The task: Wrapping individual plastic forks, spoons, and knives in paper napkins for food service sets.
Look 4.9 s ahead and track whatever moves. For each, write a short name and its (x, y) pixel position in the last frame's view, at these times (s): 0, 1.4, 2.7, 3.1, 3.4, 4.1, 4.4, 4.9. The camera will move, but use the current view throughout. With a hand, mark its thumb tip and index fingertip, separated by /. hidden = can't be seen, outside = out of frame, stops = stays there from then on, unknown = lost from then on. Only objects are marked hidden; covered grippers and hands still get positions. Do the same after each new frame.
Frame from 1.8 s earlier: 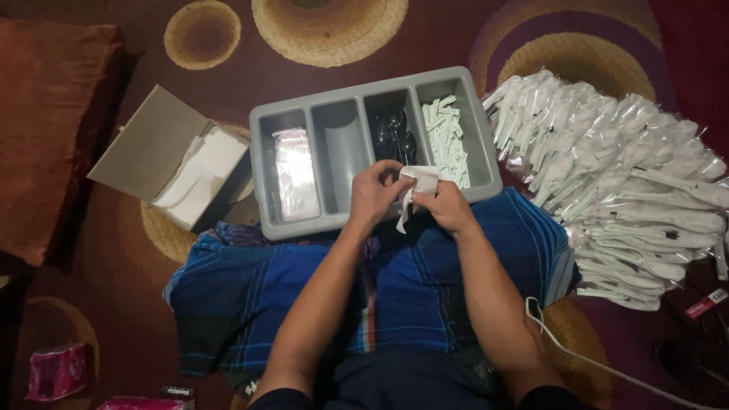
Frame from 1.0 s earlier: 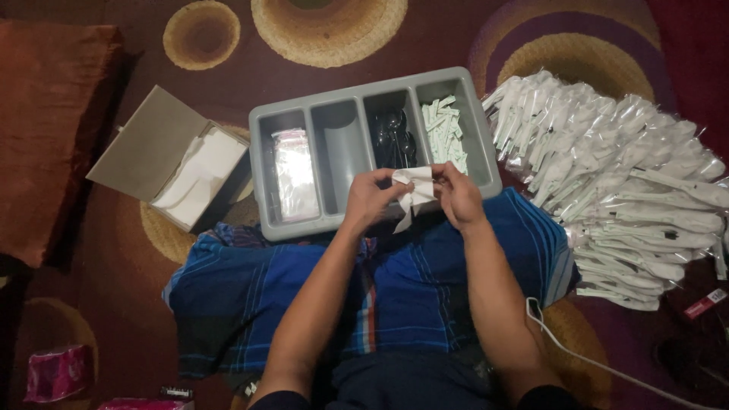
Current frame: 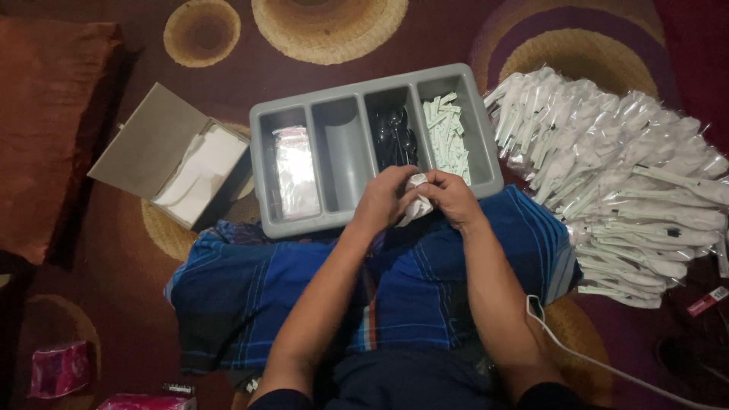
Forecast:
white napkin-wrapped plastic spoon: (417, 198) (407, 182) (383, 162) (384, 163) (388, 171) (409, 152) (419, 149) (418, 150)
left hand: (416, 194)/(416, 170) (415, 179)/(402, 168) (377, 149)/(372, 151) (381, 152)/(375, 153) (388, 159)/(382, 159) (406, 179)/(397, 165) (406, 181)/(404, 174) (407, 170)/(405, 156)
right hand: (415, 186)/(421, 189) (407, 181)/(414, 189) (404, 193)/(408, 199) (397, 199)/(407, 199) (393, 213)/(397, 164) (406, 196)/(415, 150) (411, 188)/(428, 141) (405, 188)/(425, 143)

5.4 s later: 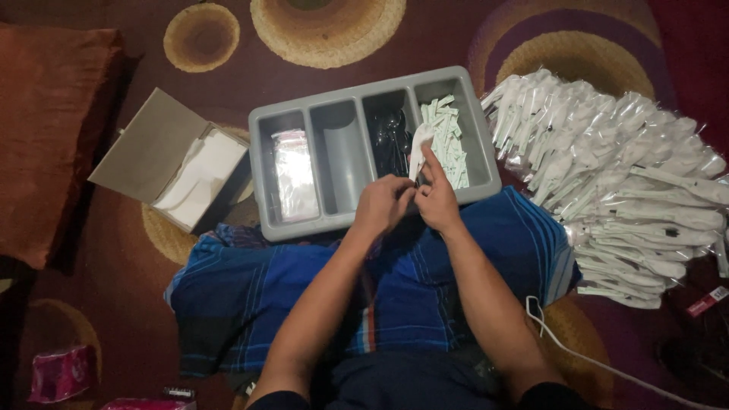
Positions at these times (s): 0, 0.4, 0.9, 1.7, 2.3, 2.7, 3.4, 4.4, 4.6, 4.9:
white napkin-wrapped plastic spoon: (419, 150) (419, 149) (414, 150) (434, 152) (541, 143) (524, 140) (523, 135) (474, 130) (470, 129) (467, 133)
left hand: (411, 190)/(413, 186) (413, 188)/(414, 186) (411, 193)/(411, 191) (417, 202)/(425, 196) (439, 175)/(440, 174) (455, 145)/(450, 152) (458, 147)/(457, 148) (456, 155)/(459, 148) (450, 154)/(452, 148) (448, 156)/(450, 150)
right hand: (415, 194)/(427, 145) (410, 193)/(424, 146) (413, 200)/(419, 142) (424, 175)/(442, 143) (535, 151)/(570, 137) (516, 154)/(545, 137) (514, 150)/(538, 132) (456, 162)/(482, 127) stops

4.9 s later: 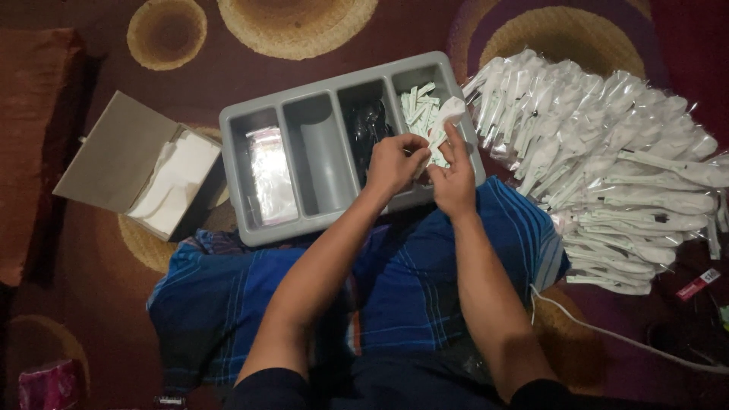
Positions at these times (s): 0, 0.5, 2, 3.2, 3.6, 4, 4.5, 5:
white napkin-wrapped plastic spoon: (443, 128) (437, 128) (438, 137) (418, 146) (432, 135) (436, 134) (422, 135) (423, 136)
pale green toothpick packet: (436, 143) (430, 146) (433, 150) (416, 156) (427, 147) (431, 146) (418, 149) (419, 150)
clear plastic sleeve: hidden hidden (271, 174) (370, 196) (366, 208) (363, 218) (388, 197) (344, 192)
left hand: (425, 153)/(426, 146) (422, 159)/(420, 154) (263, 199)/(262, 200) (359, 189)/(366, 183) (361, 200)/(368, 192) (360, 213)/(363, 204) (375, 242)/(376, 231) (345, 198)/(339, 190)
right hand: (432, 162)/(451, 121) (422, 167)/(444, 123) (424, 163)/(452, 128) (414, 175)/(428, 133) (421, 165)/(445, 126) (422, 161)/(450, 123) (407, 169)/(434, 125) (408, 170)/(434, 126)

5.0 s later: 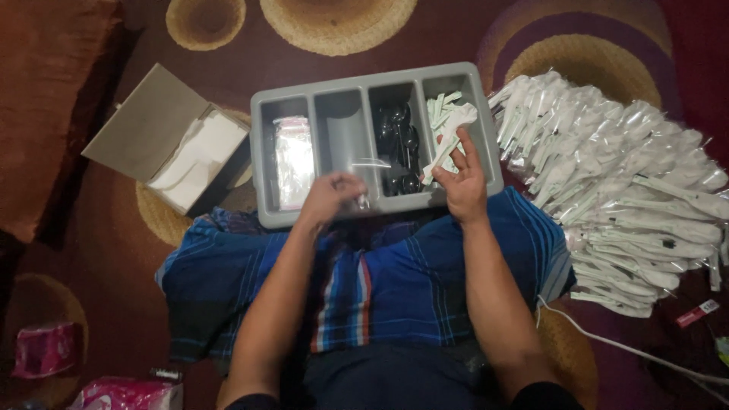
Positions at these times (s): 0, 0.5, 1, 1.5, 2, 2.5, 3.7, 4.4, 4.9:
white napkin-wrapped plastic spoon: (449, 138) (378, 183) (375, 188) (374, 188) (377, 185) (379, 178) (378, 180) (379, 171) (379, 168)
pale green toothpick packet: (443, 151) (381, 200) (378, 203) (377, 202) (380, 200) (382, 195) (381, 193) hidden hidden
clear plastic sleeve: (364, 186) (342, 139) (349, 141) (361, 146) (367, 163) (371, 163) (372, 163) (372, 162) (370, 149)
left hand: (365, 191)/(360, 184) (349, 138)/(342, 139) (364, 146)/(353, 143) (368, 152)/(358, 150) (374, 163)/(364, 160) (376, 169)/(366, 166) (358, 154)/(361, 173) (378, 177)/(370, 173) (388, 185)/(378, 184)
right hand: (431, 170)/(461, 129) (384, 219)/(385, 171) (382, 220)/(379, 177) (382, 221)/(376, 178) (387, 218)/(382, 176) (388, 210)/(402, 167) (387, 212)/(387, 175) (388, 204)/(390, 176) (388, 203)/(393, 171)

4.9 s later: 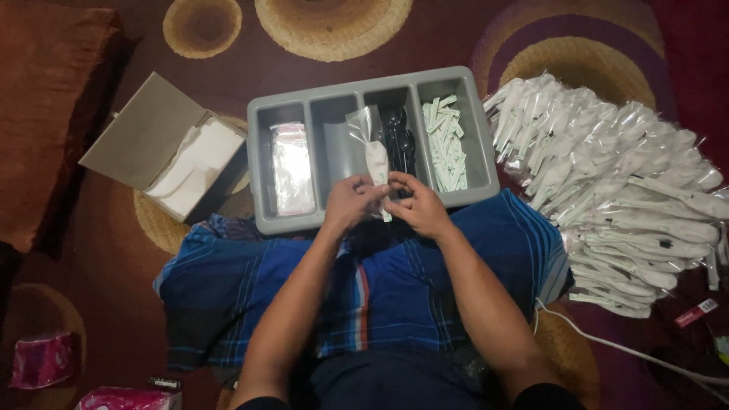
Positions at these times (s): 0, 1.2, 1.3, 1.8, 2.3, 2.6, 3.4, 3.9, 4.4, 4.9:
white napkin-wrapped plastic spoon: (378, 173) (366, 142) (367, 142) (367, 140) (363, 139) (360, 140) (357, 142) (410, 189) (417, 189) (407, 182)
clear plastic sleeve: (369, 154) (364, 149) (366, 149) (366, 149) (363, 148) (364, 151) (361, 153) (409, 203) (415, 200) (405, 192)
left hand: (387, 190)/(377, 189) (390, 181)/(378, 179) (391, 180)/(378, 179) (391, 182)/(381, 182) (386, 178)/(375, 179) (389, 183)/(379, 183) (385, 188)/(373, 186) (410, 241)/(400, 235) (407, 238)/(400, 232) (396, 230)/(391, 222)
right hand: (388, 208)/(392, 176) (390, 194)/(389, 195) (391, 194)/(390, 195) (389, 195)/(391, 193) (387, 200)/(403, 173) (391, 195)/(405, 171) (408, 196)/(406, 172) (422, 169)/(421, 169) (435, 160)/(435, 164) (450, 155)/(445, 157)

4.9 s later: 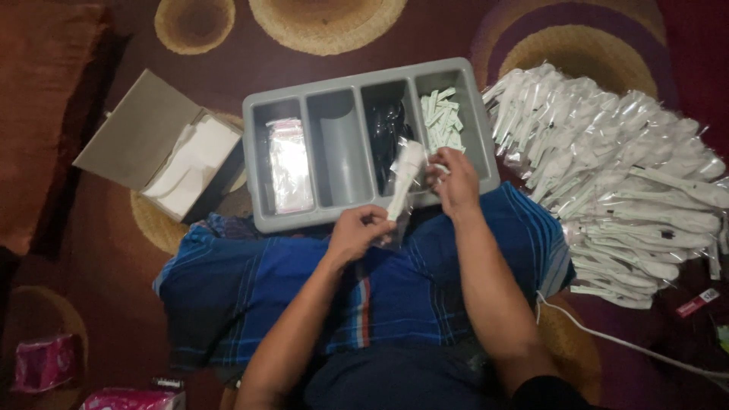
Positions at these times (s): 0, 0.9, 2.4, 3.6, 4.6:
white napkin-wrapped plastic spoon: (404, 178) (401, 156) (507, 80) (663, 146) hidden
clear plastic sleeve: (402, 188) (397, 163) (505, 86) (659, 151) hidden
left hand: (394, 227)/(389, 218) (391, 209)/(384, 203) (453, 152)/(447, 138) (674, 144)/(664, 122) (261, 233)/(257, 230)
right hand: (447, 150)/(442, 152) (392, 184)/(399, 191) (379, 231)/(378, 223) (386, 235)/(380, 224) (382, 190)/(383, 185)

